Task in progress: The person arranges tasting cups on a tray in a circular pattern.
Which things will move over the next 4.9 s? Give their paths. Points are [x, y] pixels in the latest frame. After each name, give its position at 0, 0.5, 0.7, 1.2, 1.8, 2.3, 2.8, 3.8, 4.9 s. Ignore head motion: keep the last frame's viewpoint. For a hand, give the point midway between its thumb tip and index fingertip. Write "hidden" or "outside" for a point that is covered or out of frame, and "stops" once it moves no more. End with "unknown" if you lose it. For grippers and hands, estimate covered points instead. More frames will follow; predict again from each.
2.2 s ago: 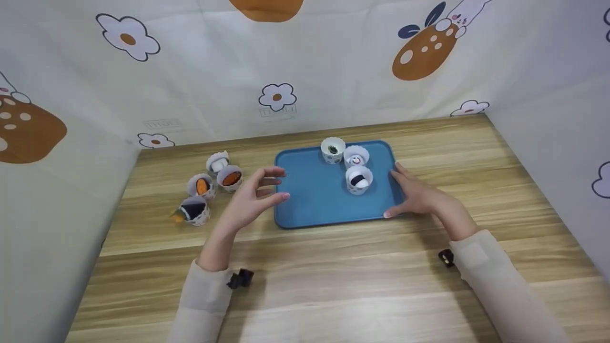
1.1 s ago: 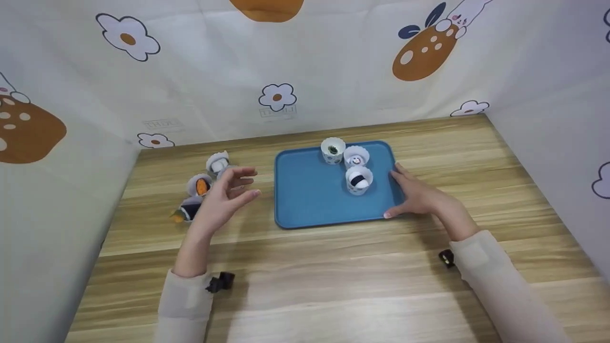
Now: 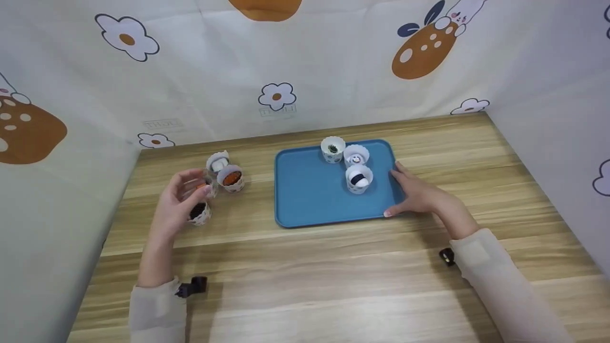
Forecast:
left hand: [203, 182] [187, 187] [185, 190] [181, 194] [179, 202] [185, 206] [187, 209] [191, 213] [198, 208]

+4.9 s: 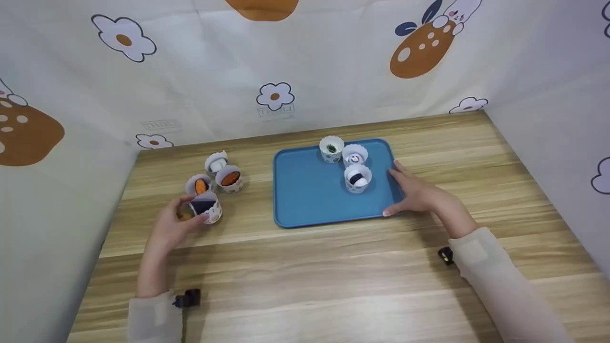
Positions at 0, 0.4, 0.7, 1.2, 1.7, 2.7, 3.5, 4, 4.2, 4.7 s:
paper cup with dark hand roll sushi: [205, 208] [208, 206] [213, 204] [225, 200] [241, 196] [273, 191] [311, 192] [323, 193] [328, 194] [332, 193]
left hand: [197, 209] [201, 206] [204, 205] [217, 200] [235, 196] [268, 191] [305, 190] [319, 192] [323, 192] [327, 192]

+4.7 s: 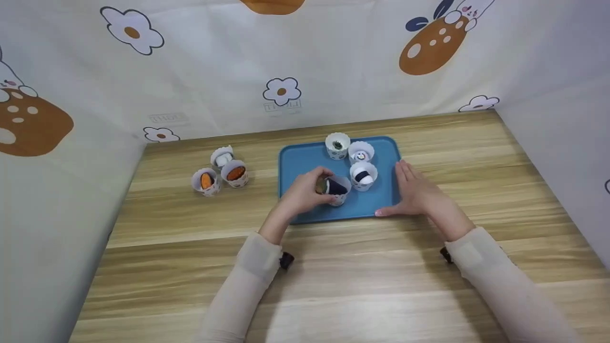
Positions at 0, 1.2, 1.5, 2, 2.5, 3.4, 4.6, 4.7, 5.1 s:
paper cup with dark hand roll sushi: [336, 191] [347, 194] stops
left hand: [332, 189] [343, 195] [345, 195] [345, 195] [343, 194] [331, 189] [314, 188] [312, 187] [300, 187]

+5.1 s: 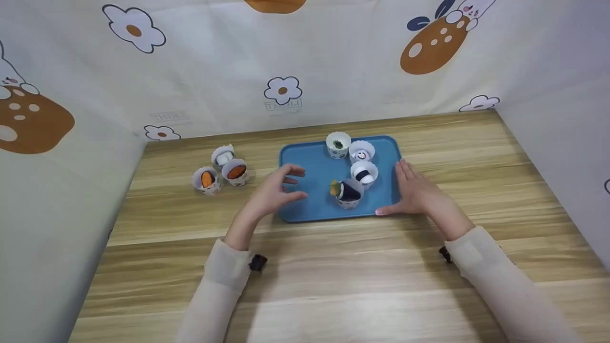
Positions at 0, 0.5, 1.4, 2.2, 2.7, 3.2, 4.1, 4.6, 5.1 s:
left hand: [301, 186] [284, 183] [253, 181] [225, 175] [212, 168] [207, 167] [205, 172] [203, 175] [200, 178]

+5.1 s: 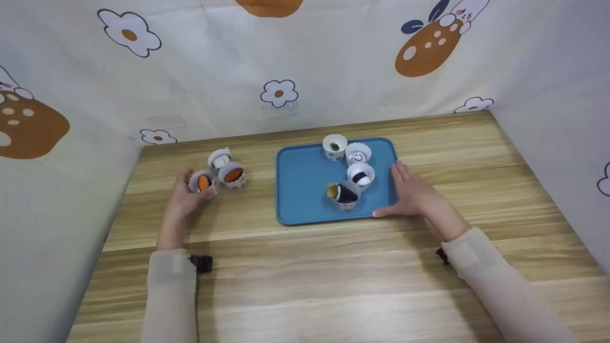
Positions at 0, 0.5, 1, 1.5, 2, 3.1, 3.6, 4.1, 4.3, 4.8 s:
paper cup with orange sushi: [203, 184] [203, 185] [201, 187] [198, 185] [203, 182] [221, 177] [228, 174] [239, 173] [243, 172] [256, 173]
left hand: [197, 182] [199, 186] [197, 188] [193, 187] [197, 184] [216, 181] [224, 176] [235, 174] [241, 174] [254, 174]

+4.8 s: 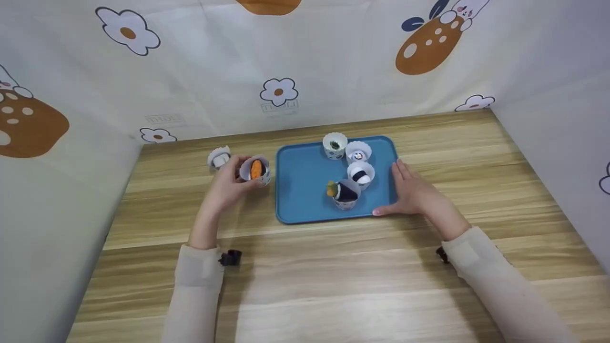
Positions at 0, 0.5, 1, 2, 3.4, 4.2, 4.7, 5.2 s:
paper cup with orange sushi: [255, 171] [267, 174] [277, 177] [305, 185] [314, 191] stops
left hand: [253, 173] [264, 175] [275, 178] [303, 186] [313, 192] [309, 190] [299, 188] [283, 182]

